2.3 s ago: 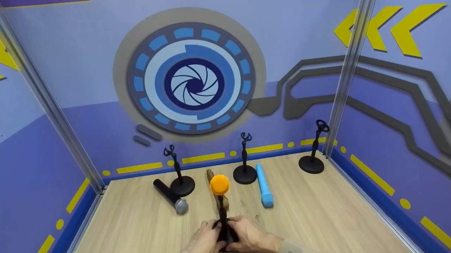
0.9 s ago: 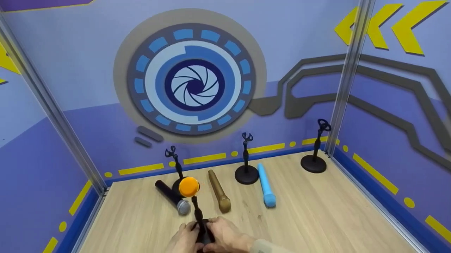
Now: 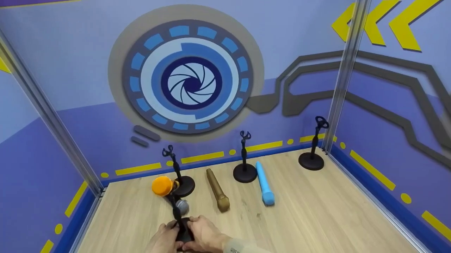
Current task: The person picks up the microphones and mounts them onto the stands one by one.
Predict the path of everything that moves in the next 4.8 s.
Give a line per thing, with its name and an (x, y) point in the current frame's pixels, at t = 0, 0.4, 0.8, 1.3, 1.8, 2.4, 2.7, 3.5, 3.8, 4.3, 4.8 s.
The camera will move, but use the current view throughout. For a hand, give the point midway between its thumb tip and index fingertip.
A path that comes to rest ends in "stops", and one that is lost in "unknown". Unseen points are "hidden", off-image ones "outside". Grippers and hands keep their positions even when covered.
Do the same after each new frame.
black stand with orange microphone: (175, 210) (167, 211) (155, 210) (151, 211) stops
black microphone with silver head: (176, 201) (176, 201) (176, 201) (176, 201) (176, 201) (176, 201) (176, 201) (168, 192) stops
left hand: (185, 238) (177, 239) (166, 241) (162, 241) unknown
right hand: (189, 240) (180, 239) (169, 238) (165, 237) (173, 235) (205, 200) (229, 186) (279, 164) (292, 156) (313, 144) (316, 140)

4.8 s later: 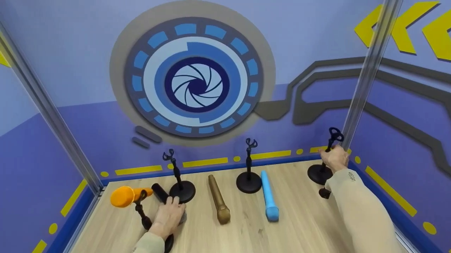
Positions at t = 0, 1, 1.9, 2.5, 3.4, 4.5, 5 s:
black microphone with silver head: (163, 196) (164, 195) (179, 200) (187, 197) (201, 202) (203, 196) (210, 193)
black microphone stand: (326, 157) (325, 163) (321, 177) (317, 189) (310, 209) (285, 222) (268, 228)
left hand: (182, 216) (183, 210) (190, 204) (197, 200) (212, 205) (214, 198) (222, 192)
right hand: (328, 152) (327, 156) (323, 169) (319, 180) (310, 200) (284, 213) (267, 219)

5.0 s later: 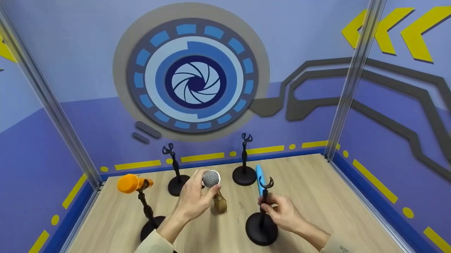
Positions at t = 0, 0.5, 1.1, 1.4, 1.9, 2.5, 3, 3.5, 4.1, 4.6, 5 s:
black microphone with silver head: (210, 180) (221, 175) (238, 175) (244, 181) (240, 181) (240, 183) (239, 183) (239, 187) stops
black microphone stand: (263, 213) (248, 218) (243, 219) (242, 221) stops
left hand: (220, 180) (232, 176) (246, 176) (252, 182) (247, 186) (247, 187) (247, 187) (247, 189) (245, 188) (245, 188) (241, 189)
right hand: (262, 206) (246, 211) (242, 213) (240, 213) stops

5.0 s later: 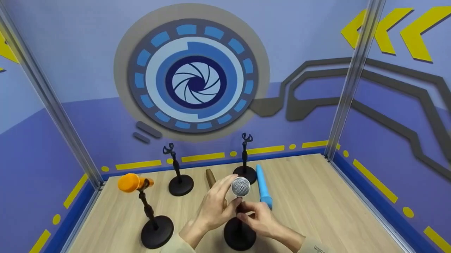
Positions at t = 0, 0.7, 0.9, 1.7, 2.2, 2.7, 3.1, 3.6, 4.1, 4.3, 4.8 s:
left hand: (241, 189) (241, 220) (243, 229) (241, 235) stops

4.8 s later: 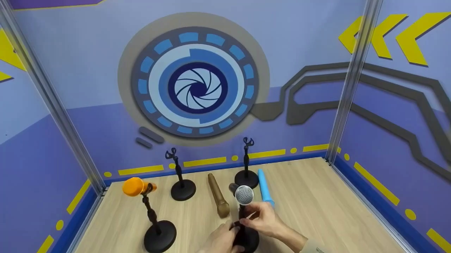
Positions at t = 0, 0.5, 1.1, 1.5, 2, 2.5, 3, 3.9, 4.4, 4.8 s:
black microphone with silver head: (242, 193) (242, 194) (242, 194) (242, 194) (242, 193) (242, 194) (242, 186) (240, 175) stops
left hand: (245, 239) (242, 231) (241, 211) (247, 213) (248, 212) (248, 210) (248, 204) (249, 192) stops

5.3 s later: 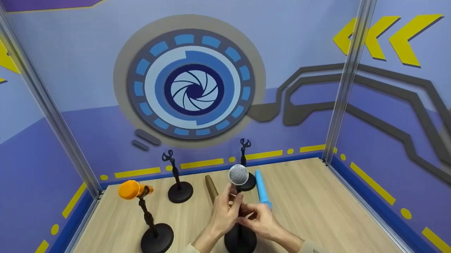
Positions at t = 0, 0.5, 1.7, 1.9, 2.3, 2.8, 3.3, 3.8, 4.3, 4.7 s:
left hand: (244, 195) (244, 194) (244, 194) (244, 194) (245, 194) (245, 196) (243, 197) (243, 197) (243, 203) (241, 208)

